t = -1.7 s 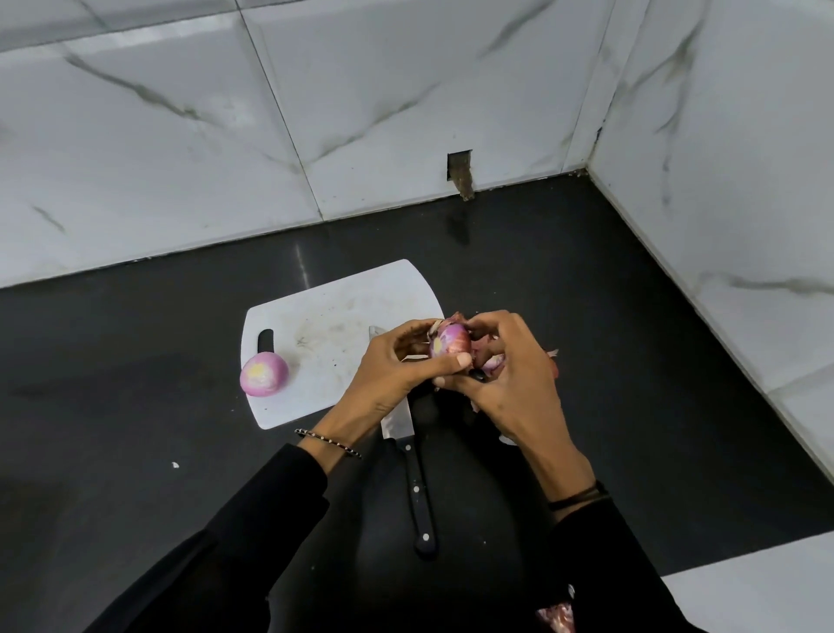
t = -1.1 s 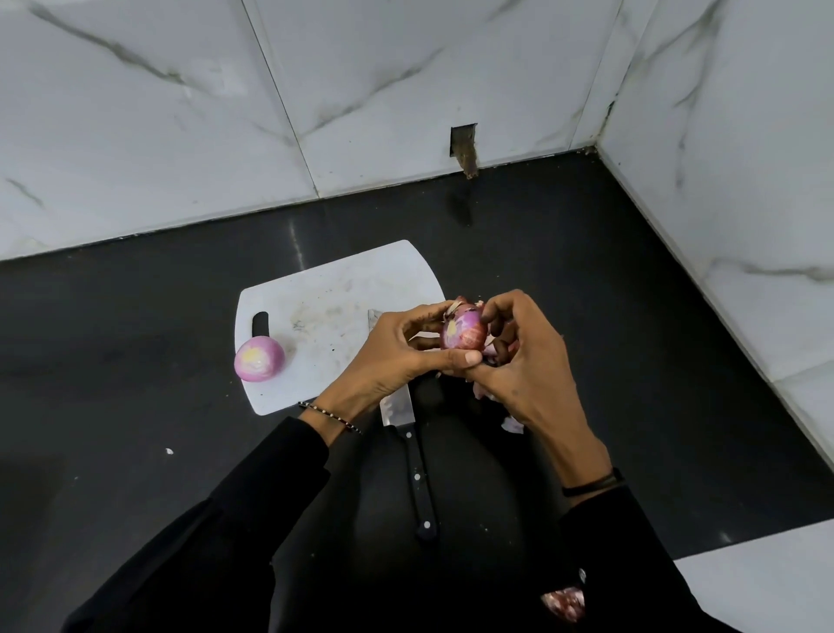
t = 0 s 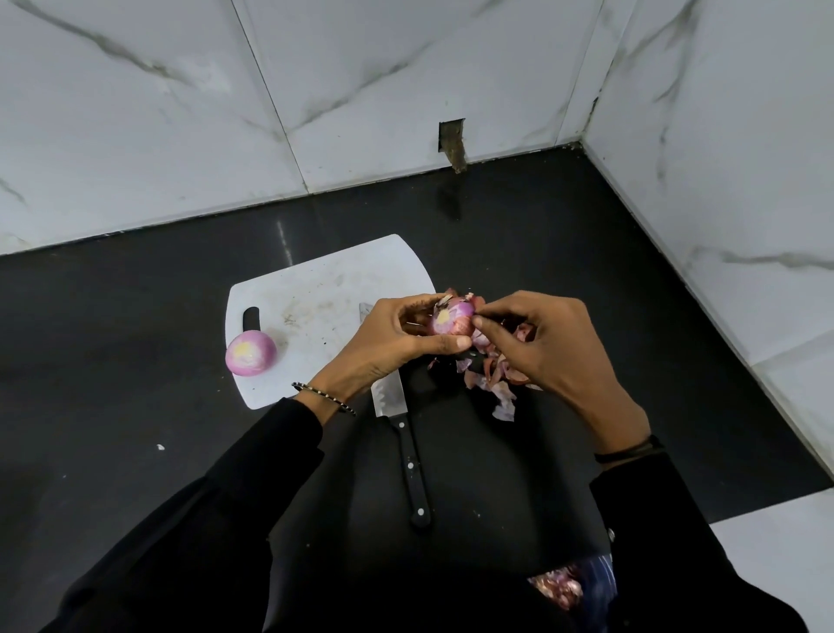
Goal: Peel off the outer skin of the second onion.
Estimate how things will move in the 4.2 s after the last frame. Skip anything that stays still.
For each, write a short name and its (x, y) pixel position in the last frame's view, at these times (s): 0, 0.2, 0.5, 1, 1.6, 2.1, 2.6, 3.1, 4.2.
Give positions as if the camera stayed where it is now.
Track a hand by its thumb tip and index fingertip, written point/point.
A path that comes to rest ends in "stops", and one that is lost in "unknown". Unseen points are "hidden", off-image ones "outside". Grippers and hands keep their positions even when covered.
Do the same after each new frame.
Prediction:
left hand: (464, 344)/(460, 304) (467, 341)/(465, 318) (469, 330)/(467, 323) (466, 324)/(464, 305) (464, 331)/(458, 310) (465, 319)/(457, 304) (465, 326)/(454, 315) (470, 331)/(465, 322) (469, 338)/(448, 302)
right hand: (480, 318)/(472, 308) (478, 324)/(482, 318) (469, 326)/(482, 323) (481, 311)/(476, 321) (481, 318)/(475, 328) (479, 312)/(484, 305) (474, 319)/(469, 308) (481, 319)/(476, 311) (485, 314)/(478, 312)

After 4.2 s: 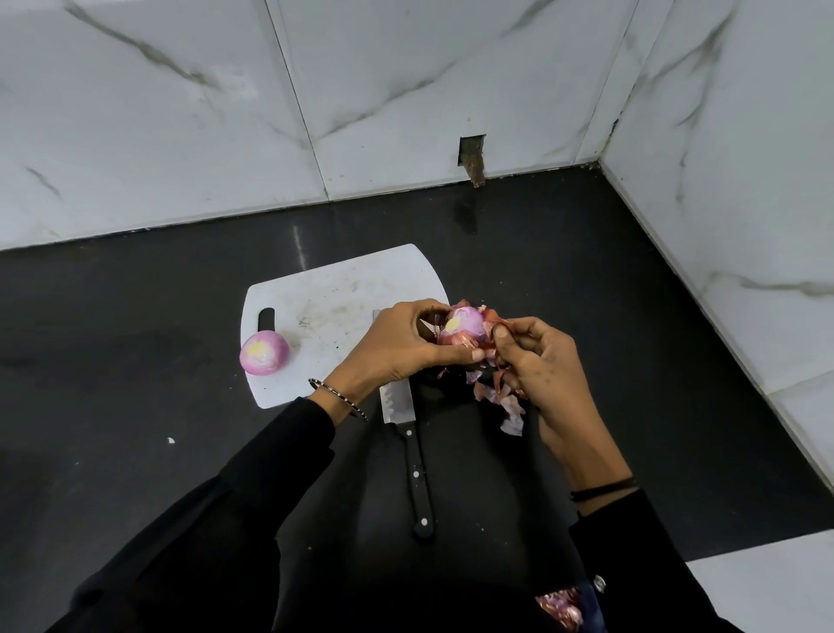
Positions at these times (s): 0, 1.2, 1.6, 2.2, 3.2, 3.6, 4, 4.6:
partly peeled red onion: (464, 329) (454, 335) (455, 330) (459, 343) (458, 335) (465, 351) (472, 367) (447, 323)
left hand: (481, 349)/(462, 312) (470, 362)/(458, 297) (469, 349)/(462, 319) (474, 352)/(465, 339) (469, 367)/(461, 314) (460, 364)/(472, 346) (479, 395)/(481, 335) (460, 340)/(454, 308)
right hand: (498, 327)/(491, 324) (527, 323)/(520, 323) (518, 329)/(522, 320) (481, 343)/(469, 322) (520, 327)/(512, 313) (442, 301)/(442, 277) (459, 261)/(438, 285) (484, 312)/(477, 298)

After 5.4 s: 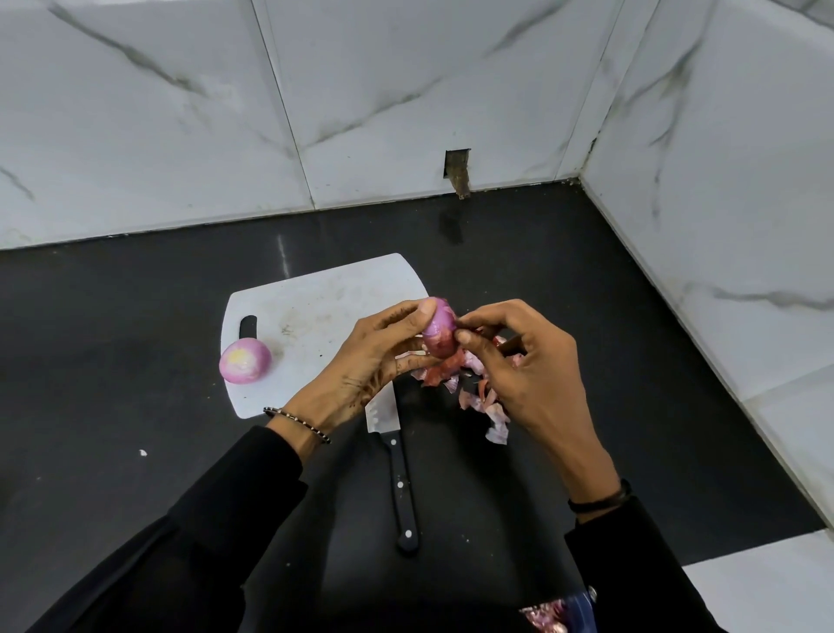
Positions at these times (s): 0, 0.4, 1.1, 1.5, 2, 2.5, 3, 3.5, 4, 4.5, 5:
partly peeled red onion: (439, 328) (444, 331) (453, 337) (452, 331) (450, 327) (448, 331) (448, 328) (446, 330) (417, 312) (432, 325) (449, 336)
left hand: (433, 304)/(444, 310) (441, 306)/(452, 320) (455, 306)/(458, 330) (453, 299)/(460, 325) (449, 298)/(456, 320) (450, 305)/(457, 323) (459, 306)/(464, 327) (461, 308)/(457, 327) (414, 284)/(420, 311) (429, 300)/(441, 322) (447, 306)/(455, 323)
right hand: (464, 336)/(462, 323) (467, 334)/(476, 329) (488, 333)/(480, 332) (449, 353)/(466, 316) (478, 331)/(483, 320) (473, 331)/(473, 322) (479, 340)/(478, 335) (478, 349)/(473, 342) (465, 360)/(459, 358) (516, 338)/(511, 329) (468, 336)/(469, 316)

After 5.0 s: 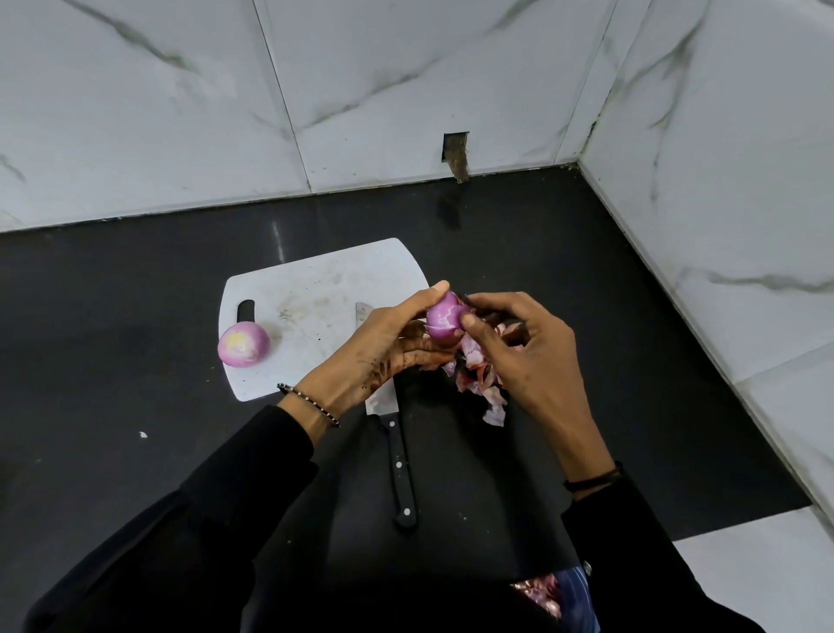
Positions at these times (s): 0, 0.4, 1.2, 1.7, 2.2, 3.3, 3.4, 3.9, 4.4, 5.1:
partly peeled red onion: (447, 318) (439, 323) (428, 310) (432, 310) (433, 300) (437, 305) (436, 304) (436, 306) (439, 309) (425, 300)
left hand: (445, 288)/(453, 306) (453, 314)/(455, 333) (428, 299)/(439, 307) (432, 289)/(441, 302) (432, 290)/(446, 303) (432, 276)/(445, 313) (432, 275)/(444, 313) (438, 274)/(458, 313) (448, 282)/(451, 308) (420, 274)/(436, 306)
right hand: (466, 318)/(467, 298) (460, 322)/(459, 310) (483, 312)/(482, 305) (468, 311)/(468, 295) (452, 318)/(454, 309) (487, 319)/(487, 313) (495, 316)/(495, 304) (440, 333)/(469, 306) (469, 319)/(469, 313) (500, 318)/(498, 323)

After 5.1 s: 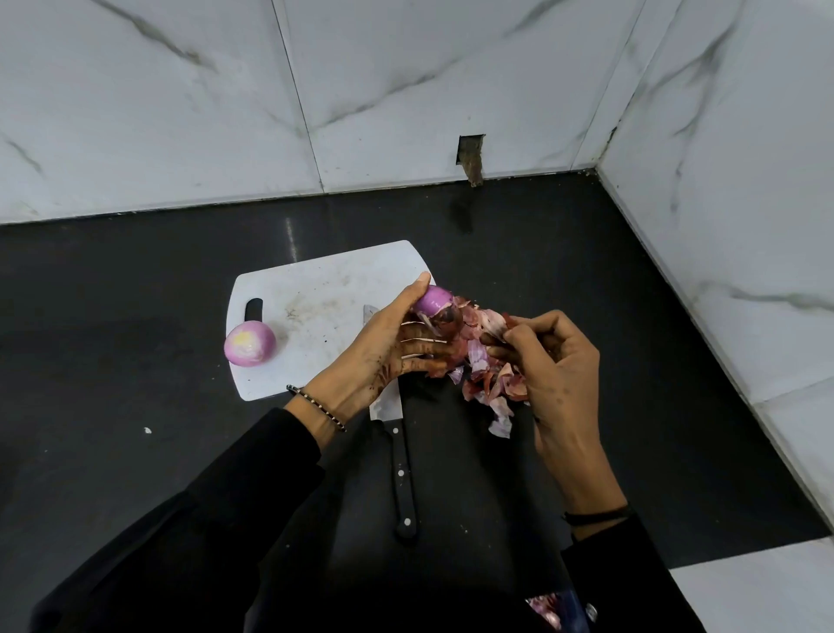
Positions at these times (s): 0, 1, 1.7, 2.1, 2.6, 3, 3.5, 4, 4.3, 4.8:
partly peeled red onion: (434, 307) (437, 315) (432, 312) (437, 313) (443, 338) (445, 325) (436, 320) (438, 316) (445, 317) (446, 326)
left hand: (430, 280)/(445, 312) (435, 285)/(452, 320) (424, 280)/(451, 330) (432, 288)/(445, 322) (450, 293)/(454, 342) (448, 290)/(458, 322) (439, 291)/(464, 320) (438, 288)/(465, 319) (445, 281)/(459, 318) (460, 286)/(459, 330)
right hand: (510, 328)/(509, 334) (455, 330)/(457, 312) (473, 345)/(469, 341) (491, 336)/(486, 330) (480, 344)/(482, 322) (444, 358)/(472, 308) (434, 361)/(461, 310) (444, 350)/(459, 323) (449, 349)/(471, 324) (443, 341)/(470, 316)

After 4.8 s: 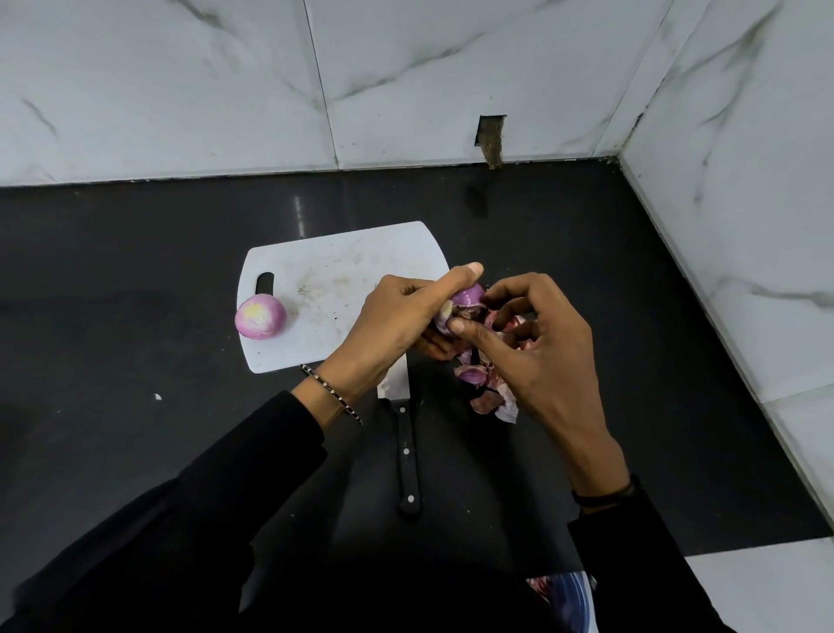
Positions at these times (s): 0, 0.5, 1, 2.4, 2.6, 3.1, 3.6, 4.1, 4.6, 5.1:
partly peeled red onion: (460, 307) (459, 307) (462, 306) (455, 302) (453, 302) (451, 299) (451, 303) (444, 301) (442, 313) (446, 315)
left hand: (477, 267)/(473, 312) (470, 271)/(473, 317) (475, 268)/(473, 314) (470, 267)/(468, 305) (466, 264)/(464, 307) (456, 260)/(462, 311) (462, 265)/(462, 314) (449, 262)/(457, 313) (441, 269)/(452, 323) (445, 270)/(455, 331)
right hand: (457, 322)/(485, 297) (456, 322)/(477, 314) (462, 318)/(486, 297) (482, 309)/(483, 303) (478, 317)/(479, 313) (493, 314)/(498, 309) (482, 312)/(482, 296) (458, 339)/(460, 335) (522, 327)/(517, 321) (498, 339)/(516, 316)

